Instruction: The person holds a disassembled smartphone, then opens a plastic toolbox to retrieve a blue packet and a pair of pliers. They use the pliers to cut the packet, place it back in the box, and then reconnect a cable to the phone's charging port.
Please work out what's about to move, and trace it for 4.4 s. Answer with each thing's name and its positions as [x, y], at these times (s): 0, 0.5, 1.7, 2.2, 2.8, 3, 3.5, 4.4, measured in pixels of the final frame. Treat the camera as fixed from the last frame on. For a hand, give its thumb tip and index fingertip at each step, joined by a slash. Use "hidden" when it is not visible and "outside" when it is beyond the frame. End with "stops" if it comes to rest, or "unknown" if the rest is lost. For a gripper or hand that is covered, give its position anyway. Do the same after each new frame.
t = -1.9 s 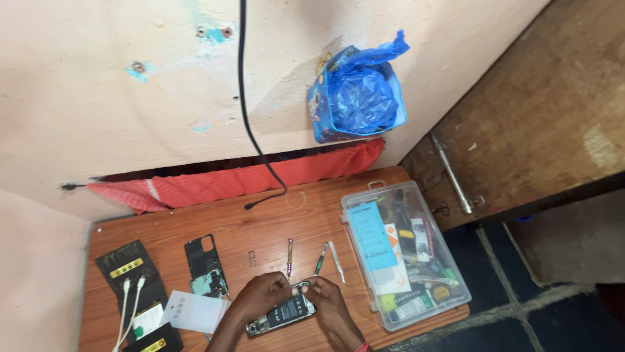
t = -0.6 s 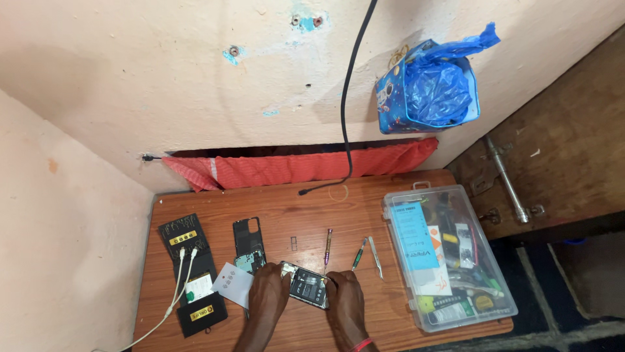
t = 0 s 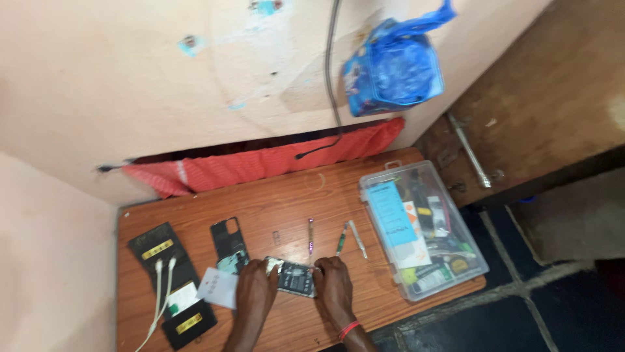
disassembled smartphone: [292, 278] [273, 282] stops
clear plastic toolbox with hinged lid: [423, 231] [423, 231] [451, 224] [444, 226] stops
blue printed packet: [392, 213] [392, 213] [392, 213] [392, 213] [437, 202] [436, 204] [438, 207] [469, 173]
left hand: [276, 267]/[267, 262] [328, 276]/[329, 277] [470, 215]/[471, 202] [457, 210]/[457, 201] [405, 236]/[396, 228] [414, 236]/[403, 228] [393, 239]/[377, 226] [400, 249]/[382, 219]
right hand: [314, 269]/[316, 264] [352, 275]/[354, 267] [404, 248]/[399, 231] [404, 225]/[400, 216] [433, 219]/[430, 219] [433, 222]/[428, 222] [435, 223]/[432, 224] [460, 205]/[453, 202]

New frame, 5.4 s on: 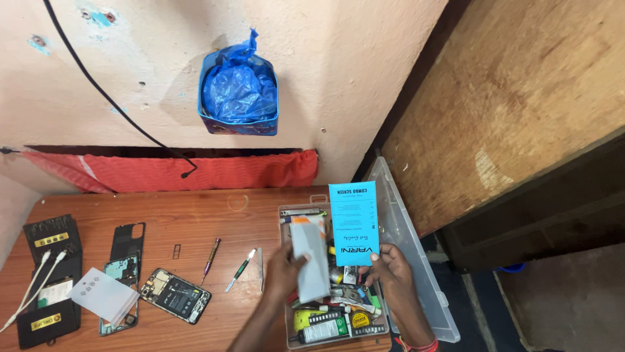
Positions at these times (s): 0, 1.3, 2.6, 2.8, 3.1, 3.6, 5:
blue printed packet: [354, 223] [335, 243] [306, 271] [308, 272] [310, 270] [312, 268] [318, 276]
left hand: [307, 256]/[303, 243] [303, 266]/[288, 236] [330, 272]/[325, 256] [331, 273]/[324, 255] [329, 271]/[322, 254] [330, 272]/[325, 255] [321, 298]/[320, 285]
right hand: [372, 253]/[368, 250] [376, 270]/[378, 248] [351, 290]/[358, 260] [351, 290]/[353, 271] [350, 291]/[356, 267] [352, 288]/[353, 274] [354, 300]/[349, 279]

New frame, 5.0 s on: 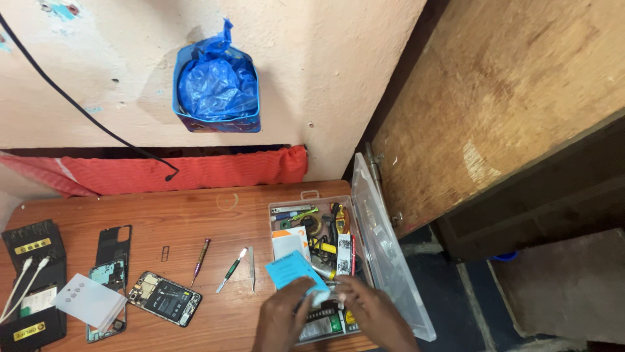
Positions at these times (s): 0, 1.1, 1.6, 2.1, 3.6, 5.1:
blue printed packet: [297, 277] [287, 256] [286, 257] [287, 255] [267, 254] [253, 244]
white and orange packet: [291, 246] [291, 246] [291, 246] [291, 246] [289, 270] [337, 270]
left hand: [311, 295]/[310, 282] [286, 279]/[289, 266] [284, 279]/[288, 267] [281, 279]/[286, 266] [261, 277]/[265, 263] [255, 268]/[255, 250]
right hand: [344, 295]/[339, 275] [336, 318]/[323, 294] [358, 313]/[341, 303] [346, 318]/[330, 313] [299, 265]/[309, 252] [305, 284]/[298, 266]

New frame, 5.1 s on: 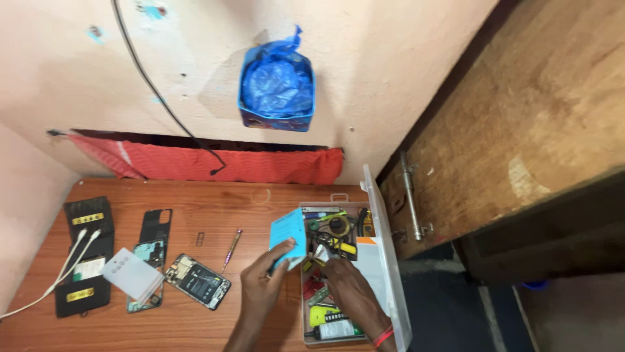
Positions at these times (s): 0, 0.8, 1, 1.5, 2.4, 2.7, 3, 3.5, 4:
clear plastic toolbox with hinged lid: [344, 271] [344, 271] [344, 271] [344, 271] [344, 271] [344, 271] [344, 271] [344, 271] [359, 265]
blue printed packet: [288, 238] [305, 265] [291, 258] [281, 254] [294, 250] [306, 264] [284, 252] [280, 248] [267, 257]
red-handled pliers: hidden hidden hidden [323, 273] [322, 279] [323, 284] [327, 271] [322, 291] [307, 283]
left hand: [288, 261]/[290, 244] [312, 291]/[315, 277] [296, 284]/[298, 268] [285, 273]/[288, 258] [318, 289]/[307, 278] [319, 283]/[309, 281] [292, 263]/[290, 261] [288, 297]/[291, 285] [286, 309]/[285, 297]
right hand: [332, 283]/[326, 266] [318, 295]/[313, 273] [322, 293]/[316, 281] [331, 273]/[326, 267] [328, 280]/[325, 275] [329, 281]/[328, 281] [358, 262]/[352, 261] [335, 287]/[325, 286] [314, 281]/[304, 273]

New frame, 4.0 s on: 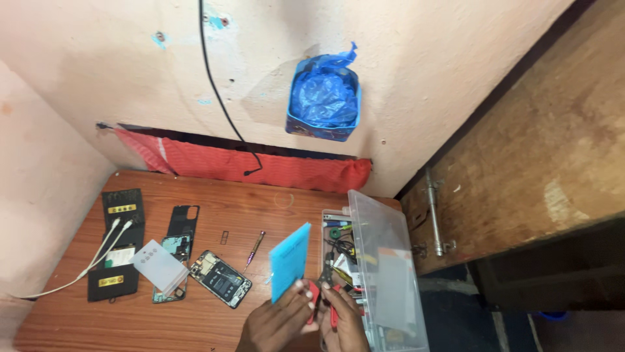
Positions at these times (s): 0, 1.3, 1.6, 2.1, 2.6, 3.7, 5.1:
clear plastic toolbox with hinged lid: [376, 278] [355, 274] stops
blue printed packet: [290, 262] [249, 249] [231, 241] [240, 242] [250, 240] [249, 235] [239, 223]
red-handled pliers: [325, 291] [283, 289] [278, 311] [273, 313] [285, 310] [287, 306] [274, 286]
left hand: [306, 315]/[306, 303] [247, 277]/[236, 243] [234, 275]/[217, 234] [247, 283]/[237, 244] [249, 280]/[247, 244] [250, 272]/[250, 243] [250, 266]/[250, 255]
right hand: [331, 290]/[320, 281] [284, 289]/[274, 287] [276, 313]/[269, 318] [273, 315]/[266, 325] [287, 314]/[281, 321] [289, 307]/[285, 317] [279, 287]/[270, 294]

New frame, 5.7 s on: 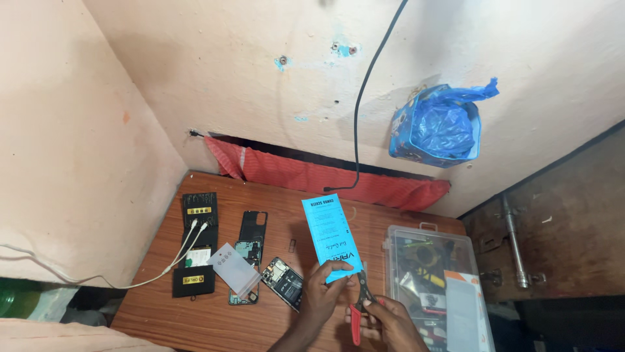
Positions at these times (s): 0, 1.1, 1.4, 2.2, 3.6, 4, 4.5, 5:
red-handled pliers: [363, 300] [360, 300] [361, 300] [360, 296] [356, 291] [355, 290] [354, 293] [359, 294]
right hand: [369, 300]/[359, 303] [360, 301]/[353, 310] [361, 301]/[355, 313] [359, 299]/[362, 313] [355, 298]/[354, 301] [357, 295]/[355, 304] [352, 299]/[351, 304] [343, 297]/[343, 291]

